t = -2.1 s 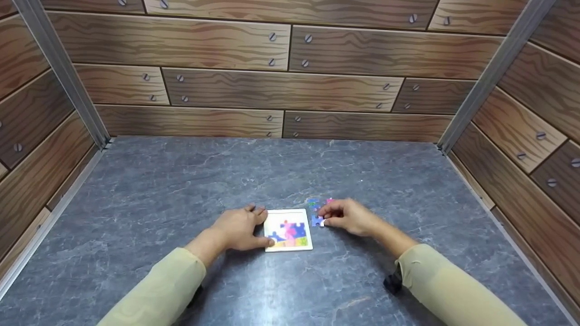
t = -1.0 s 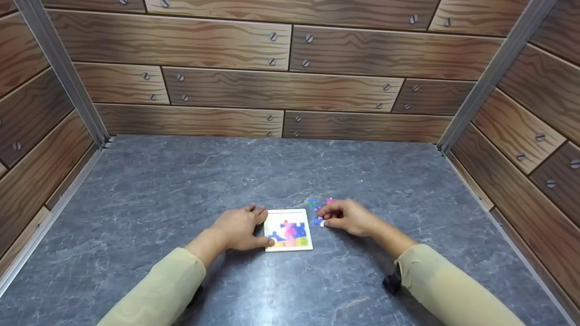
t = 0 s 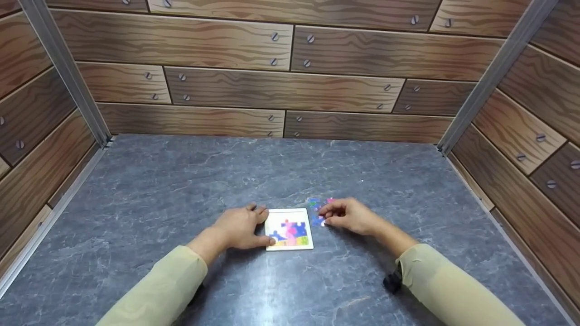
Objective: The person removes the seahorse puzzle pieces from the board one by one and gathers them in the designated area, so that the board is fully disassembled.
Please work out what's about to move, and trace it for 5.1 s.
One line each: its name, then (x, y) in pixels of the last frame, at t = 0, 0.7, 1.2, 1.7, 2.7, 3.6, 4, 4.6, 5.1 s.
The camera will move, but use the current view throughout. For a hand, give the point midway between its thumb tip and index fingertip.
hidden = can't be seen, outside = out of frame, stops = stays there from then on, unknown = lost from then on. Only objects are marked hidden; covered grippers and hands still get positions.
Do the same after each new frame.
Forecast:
right hand: (330, 221) (304, 223) (297, 228) stops

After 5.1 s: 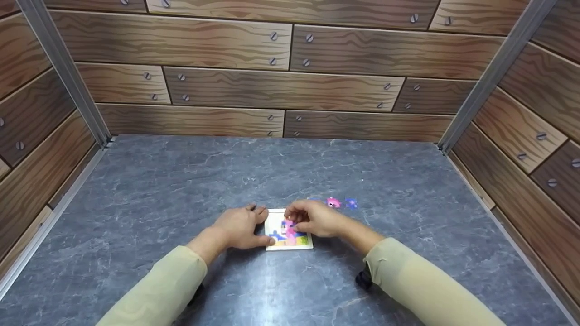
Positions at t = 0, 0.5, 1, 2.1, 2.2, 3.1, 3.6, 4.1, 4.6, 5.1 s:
pink puzzle piece (seahorse body): (290, 226) (290, 226) (290, 225) (289, 223) (291, 222) (321, 215) (333, 218) (338, 222) stops
right hand: (298, 226) (298, 227) (296, 229) (297, 226) (299, 224) (329, 217) (341, 219) (347, 224) stops

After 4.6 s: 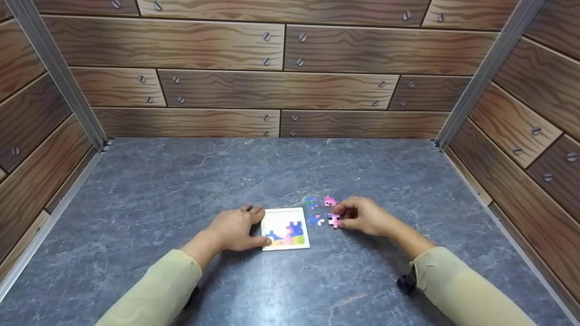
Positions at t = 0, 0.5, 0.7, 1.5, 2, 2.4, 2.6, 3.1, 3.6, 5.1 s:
right hand: (343, 222) (344, 223) (343, 223) (343, 222) (343, 221) (341, 217) (337, 217) (318, 220) (302, 226) (302, 232)

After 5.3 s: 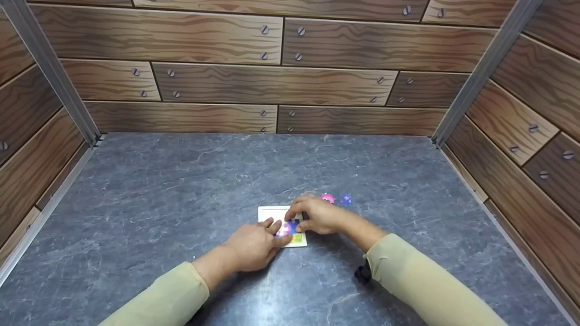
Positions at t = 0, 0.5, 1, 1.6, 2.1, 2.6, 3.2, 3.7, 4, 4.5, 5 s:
blue puzzle piece with pink tab: (292, 226) (292, 226) (293, 226) (293, 226) (292, 226) (292, 225) (294, 223) (306, 216) (315, 213) (334, 208) (347, 210)
right hand: (301, 228) (301, 228) (301, 227) (301, 227) (301, 227) (300, 227) (304, 225) (315, 219) (323, 216) (342, 210) (356, 213)

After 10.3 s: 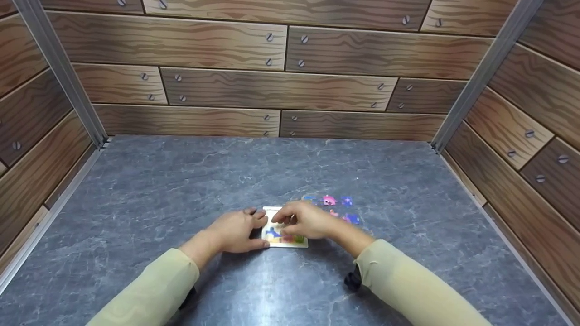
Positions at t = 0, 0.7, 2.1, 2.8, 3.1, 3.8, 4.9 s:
blue and yellow puzzle piece: (274, 235) (274, 235) (274, 235) (273, 235) (273, 235) (271, 234) (285, 215)
right hand: (286, 230) (284, 236) (286, 237) (286, 235) (286, 236) (282, 237) (294, 217)

